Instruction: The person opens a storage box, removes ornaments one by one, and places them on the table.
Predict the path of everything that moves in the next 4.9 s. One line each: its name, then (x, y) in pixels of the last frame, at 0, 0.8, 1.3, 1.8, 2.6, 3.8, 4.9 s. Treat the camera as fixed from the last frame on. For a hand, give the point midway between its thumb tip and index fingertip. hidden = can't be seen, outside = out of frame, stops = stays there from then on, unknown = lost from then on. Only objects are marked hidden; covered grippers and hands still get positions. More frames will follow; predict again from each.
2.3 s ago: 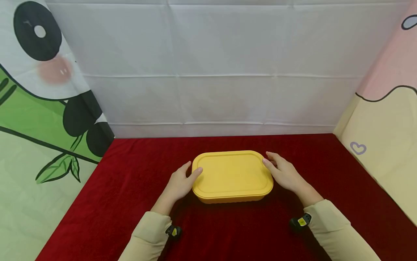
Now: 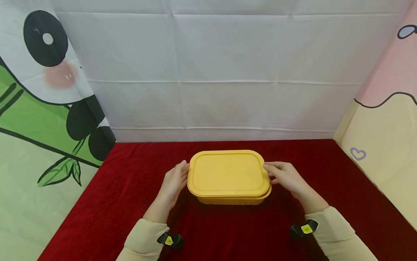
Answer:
yellow plastic box lid: (228, 173) (213, 172) (200, 173) (187, 174) (170, 175) (150, 179) (149, 189)
left hand: (182, 162) (166, 162) (154, 162) (138, 163) (122, 166) (103, 170) (106, 177)
right hand: (257, 164) (244, 163) (232, 164) (219, 166) (200, 167) (175, 168) (165, 186)

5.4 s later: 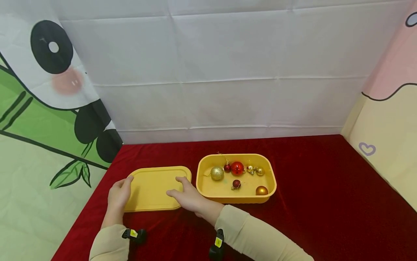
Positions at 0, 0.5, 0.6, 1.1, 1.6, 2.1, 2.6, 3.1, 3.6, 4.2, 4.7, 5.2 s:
small shiny gold ball ornament: (250, 169) (250, 169) (250, 169) (250, 169) (250, 169) (250, 169) (250, 169) (250, 169) (247, 169) (244, 172) (242, 172) (245, 169)
left hand: (122, 177) (140, 171) (145, 170) (175, 169) (195, 170) stops
right hand: (166, 183) (172, 176) (176, 176) (194, 174) (216, 168) (234, 164) (238, 160) (240, 163) (238, 168) (235, 175) (237, 170) (239, 167)

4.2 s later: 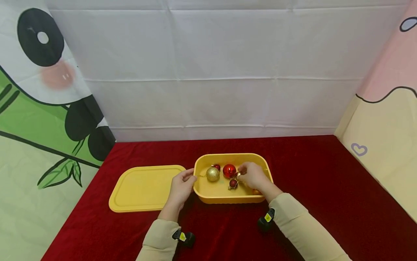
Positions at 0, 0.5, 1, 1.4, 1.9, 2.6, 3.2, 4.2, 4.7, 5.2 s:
small shiny gold ball ornament: (242, 172) (241, 172) (243, 169) (244, 167) (250, 164) (263, 162) (273, 163) (287, 164) (291, 166) (291, 170)
right hand: (232, 174) (234, 170) (236, 167) (237, 165) (244, 162) (257, 161) (267, 161) (281, 163) (286, 164) (286, 168)

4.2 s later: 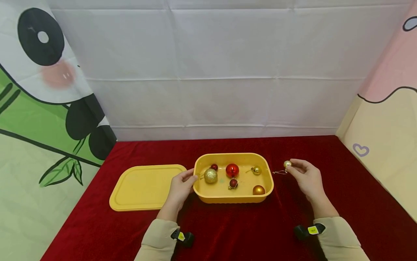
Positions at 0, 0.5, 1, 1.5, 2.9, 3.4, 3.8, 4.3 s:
small shiny gold ball ornament: (287, 165) (291, 166) (292, 170) (292, 172) (292, 179) (290, 175) stops
right hand: (282, 163) (286, 164) (287, 168) (286, 170) (286, 170) (286, 166) (281, 162) (263, 157)

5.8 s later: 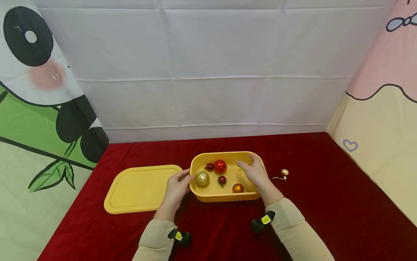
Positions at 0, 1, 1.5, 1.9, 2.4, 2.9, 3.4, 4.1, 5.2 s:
small shiny gold ball ornament: hidden (241, 168) (238, 173) (237, 171) (238, 167) (239, 164) (242, 162) (259, 159) (281, 160)
right hand: (238, 157) (231, 167) (230, 172) (231, 169) (232, 166) (232, 161) (236, 159) (253, 158) (275, 158)

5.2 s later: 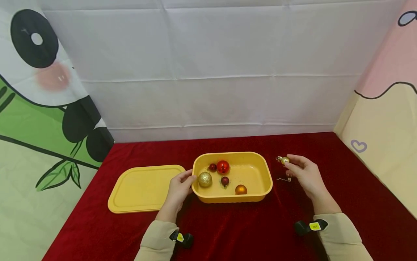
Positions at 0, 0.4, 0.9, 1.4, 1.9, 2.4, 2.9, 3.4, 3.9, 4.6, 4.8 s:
small shiny gold ball ornament: (285, 161) (290, 161) (294, 163) (297, 165) (300, 168) (299, 172) stops
right hand: (279, 159) (284, 159) (288, 161) (291, 162) (294, 164) (292, 170) (291, 172) (291, 161) (279, 160) (260, 164) (254, 166)

